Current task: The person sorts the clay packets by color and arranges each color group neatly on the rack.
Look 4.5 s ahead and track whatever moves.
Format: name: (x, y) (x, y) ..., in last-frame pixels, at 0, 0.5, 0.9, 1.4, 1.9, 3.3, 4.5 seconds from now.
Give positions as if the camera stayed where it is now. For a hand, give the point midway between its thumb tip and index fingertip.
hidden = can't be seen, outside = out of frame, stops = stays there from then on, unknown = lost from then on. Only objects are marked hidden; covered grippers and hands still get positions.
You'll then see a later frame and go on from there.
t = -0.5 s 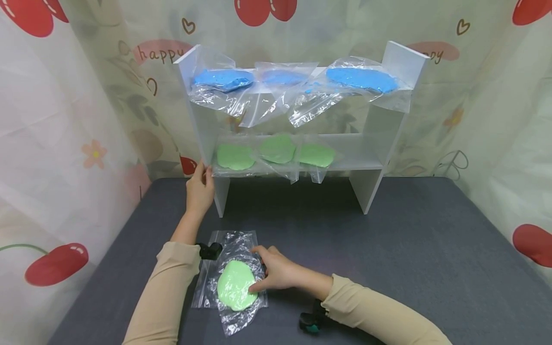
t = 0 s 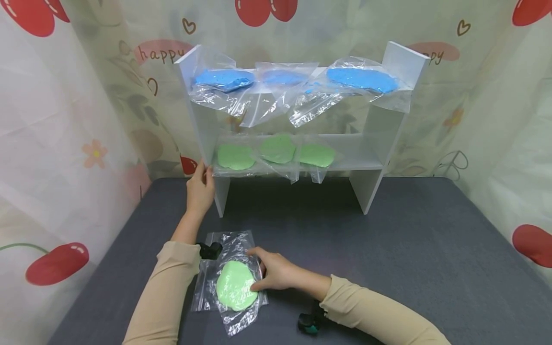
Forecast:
green clay packet in clear bag: (236, 286) (247, 281) (251, 278) (259, 266) (266, 260) (282, 238) (305, 210)
right hand: (250, 267) (259, 264) (262, 267) (269, 258) (276, 250) (296, 229) (322, 205)

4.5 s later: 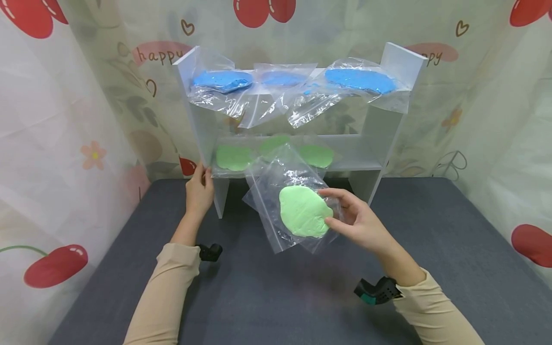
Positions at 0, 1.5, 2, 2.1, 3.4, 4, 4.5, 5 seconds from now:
green clay packet in clear bag: (304, 211) (342, 176) (350, 170) (350, 169) (355, 164) (353, 160) (353, 158) (352, 155)
right hand: (321, 206) (358, 178) (365, 172) (365, 172) (362, 172) (357, 173) (357, 170) (357, 167)

